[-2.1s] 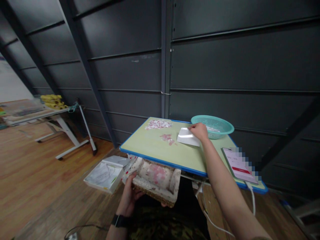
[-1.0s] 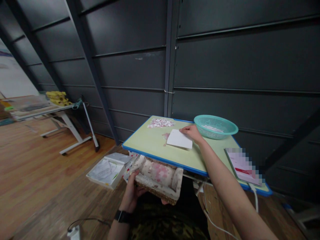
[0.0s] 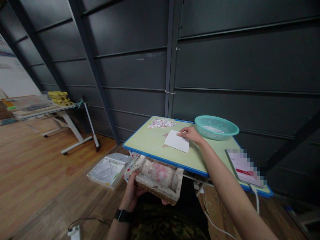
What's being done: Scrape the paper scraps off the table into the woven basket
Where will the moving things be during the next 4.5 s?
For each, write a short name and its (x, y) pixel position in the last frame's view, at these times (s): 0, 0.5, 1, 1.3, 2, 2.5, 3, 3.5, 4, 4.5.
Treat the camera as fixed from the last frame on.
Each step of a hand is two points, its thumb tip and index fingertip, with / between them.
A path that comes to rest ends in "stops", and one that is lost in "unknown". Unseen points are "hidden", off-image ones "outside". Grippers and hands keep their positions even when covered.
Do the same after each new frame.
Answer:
white scraper card: (177, 141) (173, 142) (166, 151) (174, 139) (181, 139) (182, 139) (189, 139) (183, 139) (180, 140) (181, 140)
right hand: (178, 134)/(179, 135) (173, 136)/(176, 137) (166, 144)/(169, 144) (176, 131)/(177, 133) (183, 131)/(185, 134) (183, 131)/(184, 133) (190, 130)/(191, 133) (185, 131)/(186, 134) (181, 132)/(181, 134) (182, 132)/(183, 135)

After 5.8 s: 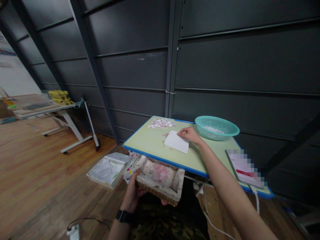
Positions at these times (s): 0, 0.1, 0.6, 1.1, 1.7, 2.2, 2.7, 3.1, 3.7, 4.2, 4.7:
white scraper card: (177, 142) (175, 142) (175, 143) (169, 148) (176, 137) (181, 137) (183, 139) (182, 141) (180, 143) (179, 142) (176, 142)
right hand: (178, 134)/(179, 136) (177, 134)/(178, 136) (176, 136)/(178, 137) (169, 141)/(172, 142) (179, 129)/(179, 131) (182, 129)/(182, 130) (184, 131)/(183, 132) (183, 132)/(182, 134) (181, 135)/(181, 137) (181, 134)/(182, 136) (178, 134)/(178, 136)

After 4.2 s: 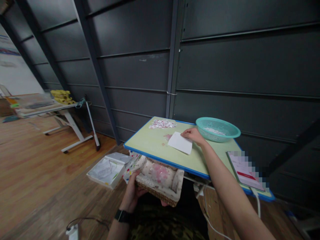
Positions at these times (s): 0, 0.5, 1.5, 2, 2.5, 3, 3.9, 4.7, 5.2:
white scraper card: (180, 143) (177, 143) (167, 151) (178, 137) (187, 139) (182, 141) (181, 141) (178, 144) (176, 147)
right hand: (182, 135)/(182, 137) (178, 135)/(179, 137) (169, 143)/(168, 143) (181, 129)/(180, 131) (190, 129)/(189, 131) (185, 131)/(184, 133) (183, 132)/(183, 135) (178, 137)/(180, 138) (177, 139)/(179, 140)

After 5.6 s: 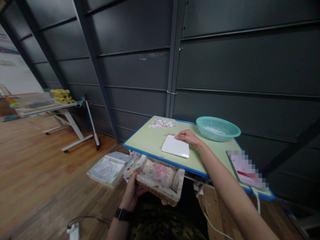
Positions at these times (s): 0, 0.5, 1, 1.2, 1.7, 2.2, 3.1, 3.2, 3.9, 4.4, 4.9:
white scraper card: (175, 147) (174, 144) (174, 145) (177, 143) (180, 142) (182, 139) (184, 141) (183, 140) (178, 160) (180, 157) (181, 158)
right hand: (174, 139)/(176, 140) (175, 136)/(176, 138) (175, 136)/(176, 138) (178, 134)/(179, 136) (183, 133)/(183, 135) (184, 132)/(183, 133) (184, 132)/(182, 133) (184, 131)/(181, 133) (167, 145)/(168, 144) (173, 143)/(171, 144) (171, 142)/(172, 145)

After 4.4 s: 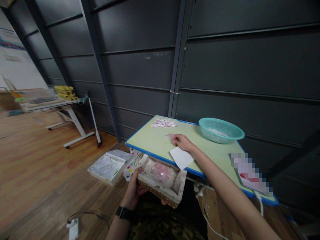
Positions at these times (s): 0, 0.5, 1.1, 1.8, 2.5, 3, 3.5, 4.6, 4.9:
white scraper card: (182, 157) (183, 159) (182, 160) (186, 160) (183, 160) (183, 158) (184, 158) (189, 142) (185, 143)
right hand: (174, 143)/(173, 144) (173, 143)/(174, 145) (169, 142)/(176, 145) (173, 143)/(171, 142) (174, 142)/(173, 142) (172, 141)/(174, 142) (172, 139)/(173, 142) (186, 130)/(191, 133) (183, 133)/(185, 135)

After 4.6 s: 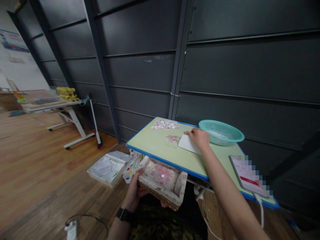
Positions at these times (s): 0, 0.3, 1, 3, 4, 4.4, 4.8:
fabric-lined woven basket: (161, 181) (161, 182) (160, 181) (160, 181) (160, 181) (153, 178) (150, 175)
white scraper card: (189, 144) (185, 145) (179, 150) (189, 140) (188, 143) (196, 146) (197, 149)
left hand: (142, 172)/(142, 171) (143, 172)/(143, 171) (141, 171)/(142, 171) (141, 171)/(142, 173) (142, 172)/(143, 173) (136, 171)/(138, 171) (133, 171)/(135, 172)
right hand: (186, 132)/(192, 135) (183, 135)/(186, 137) (174, 139)/(178, 144) (191, 129)/(192, 131) (188, 132)/(188, 133) (190, 136)/(191, 138) (191, 140)/(192, 142)

